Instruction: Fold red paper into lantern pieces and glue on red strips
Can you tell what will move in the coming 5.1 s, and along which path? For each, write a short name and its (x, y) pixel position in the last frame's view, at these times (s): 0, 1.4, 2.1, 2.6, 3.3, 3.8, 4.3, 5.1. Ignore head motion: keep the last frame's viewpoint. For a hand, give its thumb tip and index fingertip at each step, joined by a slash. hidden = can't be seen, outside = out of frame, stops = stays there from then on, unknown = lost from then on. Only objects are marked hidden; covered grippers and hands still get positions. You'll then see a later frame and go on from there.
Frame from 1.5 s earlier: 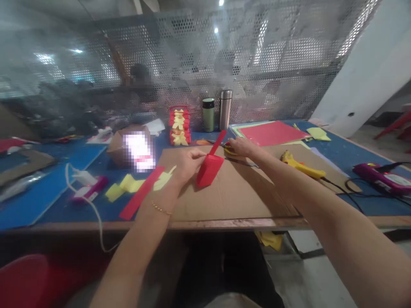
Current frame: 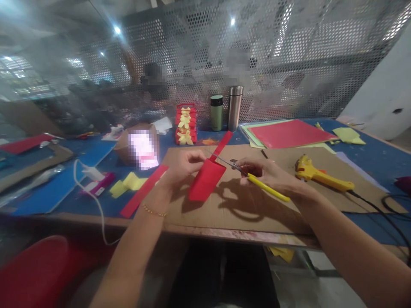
folded red paper lantern piece: (206, 181) (213, 174) (218, 186) (221, 189) (220, 185) (220, 179) (216, 173) (205, 163)
red and yellow scissors: (249, 175) (243, 166) (249, 184) stops
yellow glue gun: (319, 175) (319, 175) (319, 175) (319, 175) (319, 175) (314, 168) (318, 163) (241, 172)
short red paper strip: (223, 144) hidden (222, 171) stops
left hand: (212, 165)/(207, 167) (218, 164)/(215, 166) (223, 174)/(226, 178) (226, 178)/(231, 184) (224, 173)/(225, 177) (222, 169)/(222, 172) (217, 162)/(217, 165) (204, 152)/(207, 152)
right hand: (234, 183)/(234, 177) (247, 168)/(244, 163) (230, 176)/(226, 179) (234, 177)/(236, 186) (236, 172)/(235, 173) (323, 169)/(320, 173) (310, 166)/(313, 174) (253, 182)/(237, 173)

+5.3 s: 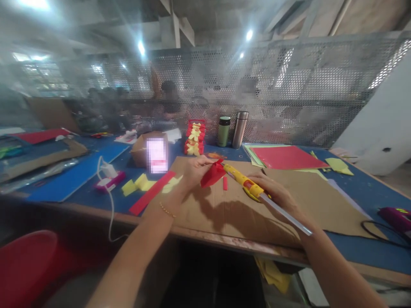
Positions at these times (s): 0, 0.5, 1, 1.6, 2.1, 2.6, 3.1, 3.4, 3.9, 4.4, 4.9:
folded red paper lantern piece: (213, 174) (215, 175) (215, 176) (215, 176) (215, 176) (216, 177) (216, 177) (217, 177) (223, 186) (225, 192) (224, 193)
yellow glue gun: (246, 183) (246, 182) (245, 181) (247, 181) (248, 181) (249, 181) (249, 180) (272, 176) (303, 195) stops
left hand: (216, 164)/(217, 165) (218, 167)/(220, 168) (220, 167)/(220, 169) (220, 167)/(221, 169) (221, 168)/(221, 169) (221, 168)/(222, 170) (219, 167)/(221, 169) (218, 166)/(220, 169) (227, 176)/(227, 179) (230, 181)/(231, 184) (228, 181)/(229, 185)
right hand: (254, 193)/(241, 185) (256, 193)/(241, 185) (256, 192)/(242, 185) (256, 190)/(243, 183) (258, 191)/(246, 186) (258, 190)/(247, 186) (257, 190)/(248, 187) (278, 185)/(268, 177) (281, 175)/(278, 178) (234, 178)/(234, 183) (232, 180)/(232, 183)

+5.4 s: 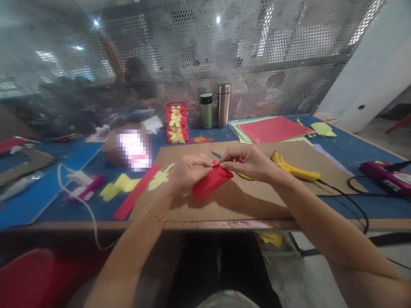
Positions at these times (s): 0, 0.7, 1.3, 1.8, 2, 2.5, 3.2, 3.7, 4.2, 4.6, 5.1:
folded red paper lantern piece: (212, 181) (212, 183) (212, 185) (212, 183) (212, 185) (212, 183) (212, 183) (212, 184) (212, 182) (217, 168) (219, 160)
left hand: (213, 169)/(216, 173) (213, 168)/(214, 174) (214, 171)/(214, 177) (213, 170)/(214, 177) (214, 171)/(215, 178) (213, 169)/(215, 174) (213, 169)/(213, 175) (214, 170)/(213, 177) (214, 169)/(216, 174) (206, 160)/(216, 159) (209, 163)/(224, 154)
right hand: (219, 165)/(219, 170) (219, 165)/(226, 172) (222, 169)/(227, 173) (223, 169)/(222, 172) (222, 170)/(223, 175) (222, 166)/(219, 168) (222, 162)/(222, 169) (223, 164)/(222, 170) (222, 166)/(221, 172) (228, 152)/(222, 166) (223, 156)/(217, 151)

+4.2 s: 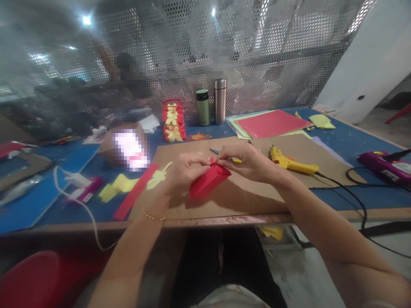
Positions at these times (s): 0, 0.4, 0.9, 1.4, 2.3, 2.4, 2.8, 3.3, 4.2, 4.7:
folded red paper lantern piece: (209, 180) (214, 165) (216, 157) (213, 151) (217, 161) (217, 159) (217, 159) (217, 159) (218, 161) (213, 162)
left hand: (211, 166)/(213, 171) (202, 158)/(213, 156) (206, 160)/(221, 151) (210, 151)/(209, 145) (213, 164)/(214, 152) (210, 162)/(210, 149) (210, 161)/(206, 142) (208, 156)/(208, 155) (209, 153)/(204, 159) (210, 160)/(209, 158)
right hand: (219, 162)/(218, 169) (224, 148)/(220, 163) (220, 152)/(215, 148) (218, 153)/(217, 149) (219, 154)/(220, 147) (220, 152)/(222, 146) (219, 158)/(225, 154) (218, 160)/(224, 155) (217, 161)/(223, 158) (217, 162)/(224, 159)

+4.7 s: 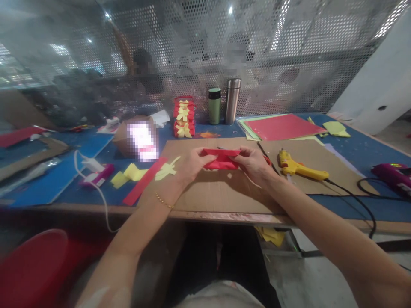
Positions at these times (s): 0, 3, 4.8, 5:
folded red paper lantern piece: (221, 159) (217, 184) (224, 170) (214, 166)
left hand: (218, 156)/(217, 155) (124, 112)/(130, 106) (224, 178)/(224, 153) (180, 158)/(174, 159)
right hand: (225, 159)/(232, 157) (236, 154)/(233, 156) (232, 163)/(223, 159) (231, 157)/(224, 156)

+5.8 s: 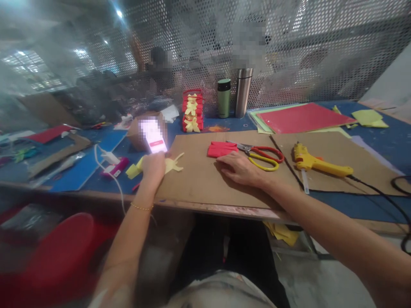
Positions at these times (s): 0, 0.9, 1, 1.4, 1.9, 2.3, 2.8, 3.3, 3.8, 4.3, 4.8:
long red paper strip: (137, 186) (223, 187) (225, 186) (218, 185) (214, 185) (214, 183) stops
left hand: (163, 155)/(164, 157) (228, 178)/(228, 177) (228, 177)/(228, 180) (226, 182)/(226, 186) (200, 180)/(201, 184) (203, 178)/(201, 184) stops
right hand: (223, 169)/(217, 168) (238, 181)/(235, 180) (238, 183)/(237, 183) (242, 183)/(243, 191) (240, 182)/(244, 189) (240, 179)/(242, 182) (239, 176)/(245, 182) (239, 177)/(245, 181) (239, 176)/(245, 181) (244, 176)/(244, 180) (236, 185)/(223, 183)

